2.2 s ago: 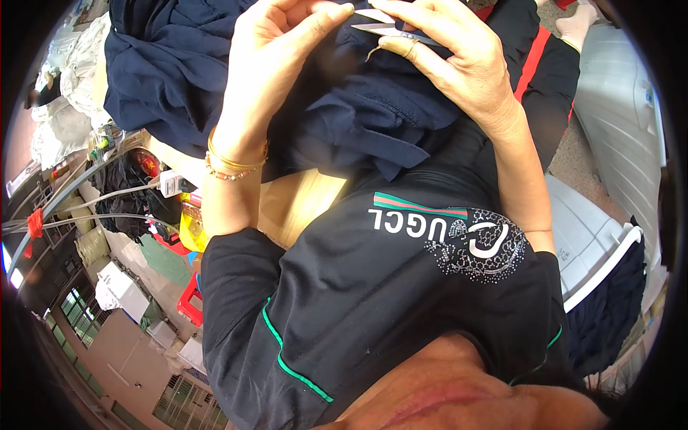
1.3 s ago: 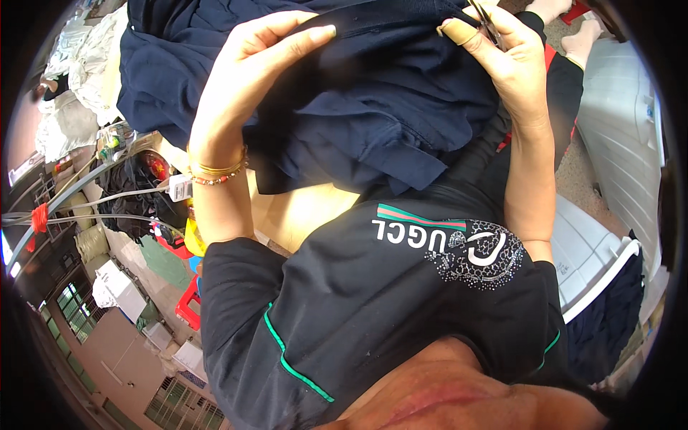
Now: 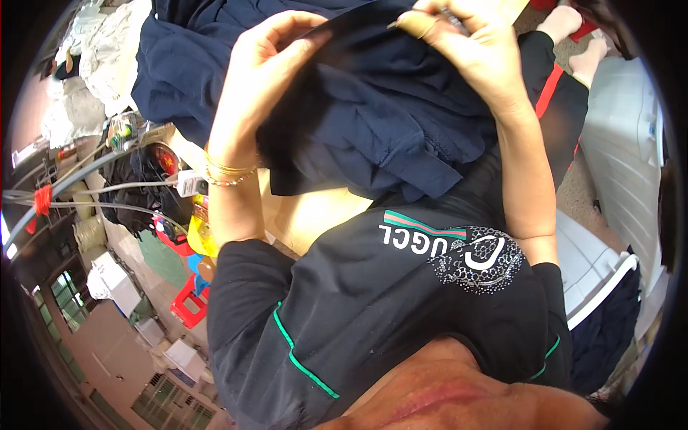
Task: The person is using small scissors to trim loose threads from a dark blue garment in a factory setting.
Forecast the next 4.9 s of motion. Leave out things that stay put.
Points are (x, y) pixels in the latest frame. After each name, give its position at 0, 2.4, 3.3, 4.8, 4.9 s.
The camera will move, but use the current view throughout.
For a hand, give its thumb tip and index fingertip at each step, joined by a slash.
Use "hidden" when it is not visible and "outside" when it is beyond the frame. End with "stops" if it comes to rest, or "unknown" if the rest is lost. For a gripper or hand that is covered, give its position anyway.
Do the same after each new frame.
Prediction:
small metal thread snips: (454, 20) (493, 76) (563, 13) (539, 17) (530, 18)
dark blue garment: (333, 97) (347, 86) (350, 83) (353, 84) (356, 83)
left hand: (324, 38)/(332, 28) (362, 31)/(381, 14) (384, 33)/outside (383, 14)/(392, 9) (385, 14)/(394, 9)
right hand: (402, 22)/(414, 20) (460, 85)/(472, 52) (565, 18)/(553, 2) (505, 3)/outside (503, 11)/outside

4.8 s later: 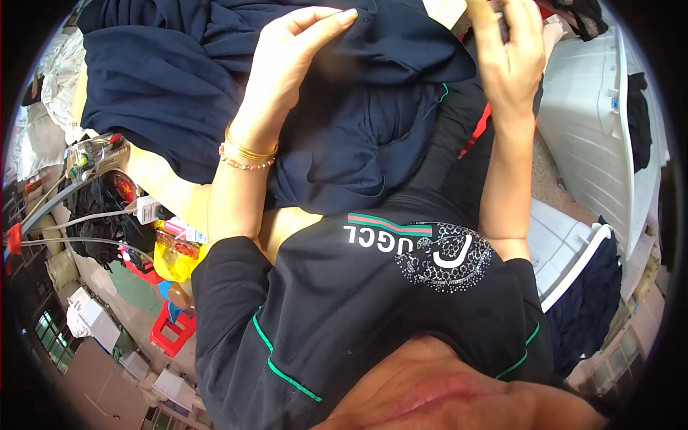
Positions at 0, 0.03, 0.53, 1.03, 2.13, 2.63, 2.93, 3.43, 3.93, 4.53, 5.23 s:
small metal thread snips: (498, 13) (489, 15) (395, 33) (401, 27) (366, 11) (515, 65) (482, 73) (442, 92) (471, 103) (453, 119) (447, 103)
dark blue garment: (306, 97) (309, 95) (300, 107) (290, 113) (276, 111) (282, 116) (285, 118) (291, 122) (284, 134) (308, 135) (310, 102)
left hand: (335, 22)/(344, 15) (336, 21)/(346, 15) (334, 25)/(347, 18) (347, 27)/(361, 20) (304, 23)/(317, 13) unknown
right hand: (462, 1)/outside (461, 10)/outside (385, 45)/(385, 3) (370, 45)/(379, 25) (363, 23)/outside (507, 68)/(512, 49) (468, 73)/(472, 52) (417, 96)/(434, 65) (439, 94)/(445, 75) (400, 124)/(414, 90) (423, 110)/(437, 72)

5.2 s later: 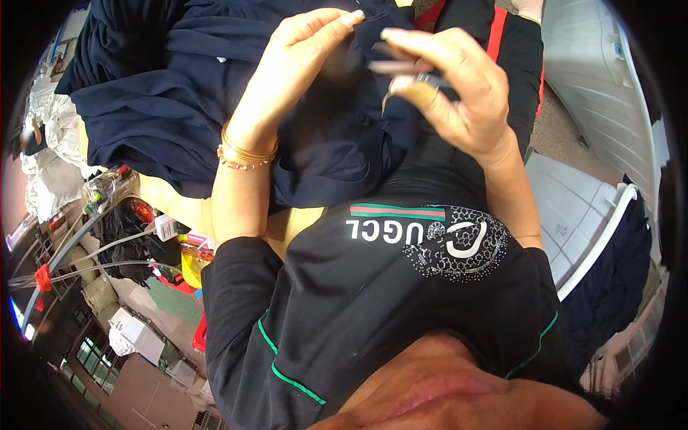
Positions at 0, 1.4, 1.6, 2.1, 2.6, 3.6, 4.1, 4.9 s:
small metal thread snips: (414, 71) (392, 36) (394, 31) (454, 4) (360, 13) (487, 22) (443, 47) (409, 36)
dark blue garment: (279, 102) (270, 106) (271, 108) (279, 107) (273, 106) (265, 97) (262, 101) (271, 91)
left hand: (348, 26)/(364, 23) (339, 17)/(352, 10) (351, 13)/(364, 14) (304, 29)/(318, 19) (296, 19)/(311, 5) unknown
right hand: (392, 85)/(392, 40) (381, 49)/(373, 13) (392, 47)/(383, 14) (415, 6)/(421, 4) (352, 27)/outside (471, 20)/(472, 2) (427, 49)/(425, 26) (395, 41)/(398, 8)

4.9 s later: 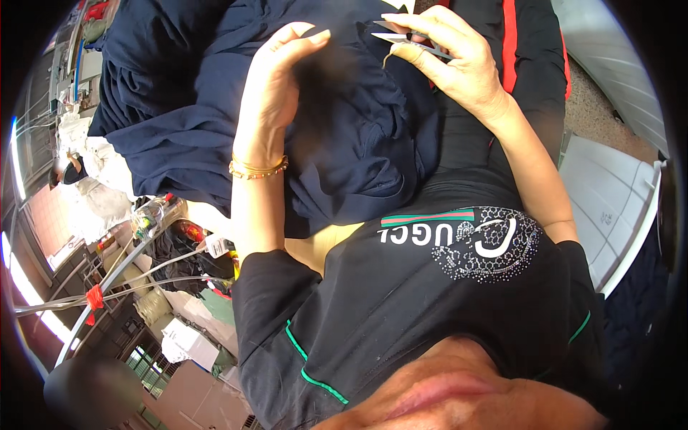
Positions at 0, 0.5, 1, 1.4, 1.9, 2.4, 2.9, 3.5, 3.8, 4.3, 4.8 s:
small metal thread snips: (413, 40) (397, 41) (393, 42) (388, 44) (381, 46) (417, 31) (433, 18) (351, 39) (362, 32) outside (333, 29)
dark blue garment: (290, 118) (297, 119) (296, 120) (296, 125) (295, 127) (294, 128) (311, 135) (282, 146) (303, 137) (301, 130) (285, 128)
left hand: (318, 37)/(323, 33) (313, 38)/(319, 31) (304, 43)/(310, 36) (299, 40)/(320, 28) (295, 43)/(312, 28) (311, 44)/(316, 28) (322, 38)/(332, 36) (286, 63)/(300, 60) (317, 35)/(330, 33) (298, 43)/(303, 30) (294, 43)/(305, 32)
right hand: (399, 47)/(393, 12) (388, 49)/(380, 16) (385, 52)/(374, 18) (382, 54)/(370, 20) (378, 53)/(365, 21) (388, 49)/(398, 37) (404, 28)/(409, 8) (351, 46)/(333, 22) (352, 39)/(335, 22) outside (326, 38)/(304, 17)

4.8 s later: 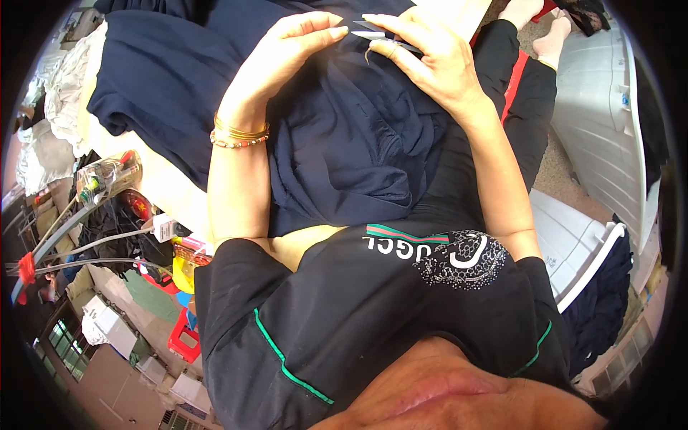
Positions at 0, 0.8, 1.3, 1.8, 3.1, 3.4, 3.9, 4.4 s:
small metal thread snips: (387, 37) (508, 53) (513, 85) (458, 88) (473, 110) (474, 104) (481, 91) (423, 77)
dark blue garment: (290, 113) (326, 74) (322, 72) (320, 71) (331, 119) (332, 122) (323, 125) (303, 124)
left hand: (338, 33)/(348, 27) outside unknown
right hand: (376, 42)/(368, 14) (491, 52)/(491, 32) (500, 83)/(503, 65) (434, 90)/(440, 82) (464, 114)/(473, 89) (458, 105)/(463, 84) (455, 90)/(465, 77) (414, 84)/(415, 53)

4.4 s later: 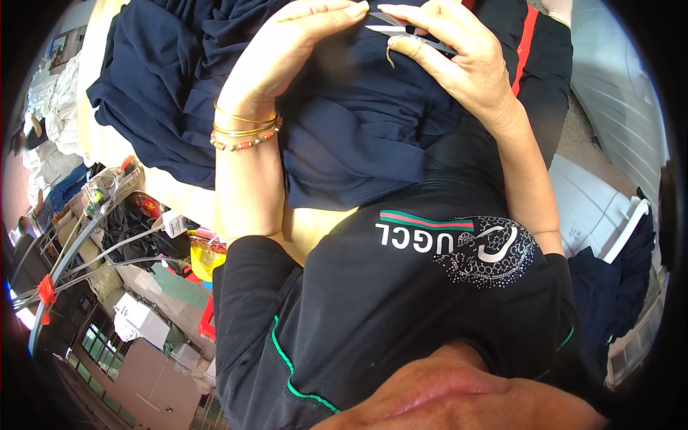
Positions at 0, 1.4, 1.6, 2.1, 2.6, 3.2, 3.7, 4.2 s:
small metal thread snips: (409, 32) (367, 10) (353, 7) (446, 17) (516, 49) (463, 56) (507, 64) (505, 38)
dark blue garment: (285, 102) (270, 111) (265, 110) (258, 83) (236, 57) (262, 57) (269, 103) (293, 37)
left hand: (334, 12)/(350, 7) (293, 7)/outside (293, 7)/(308, 0) (330, 91)/(351, 79) unknown
right hand: (399, 42)/(394, 7) (360, 18)/outside (345, 18)/outside (434, 28)/outside (501, 49)/(498, 22) (435, 73)/(440, 17) (462, 88)/(453, 33) (484, 40)/(471, 35)

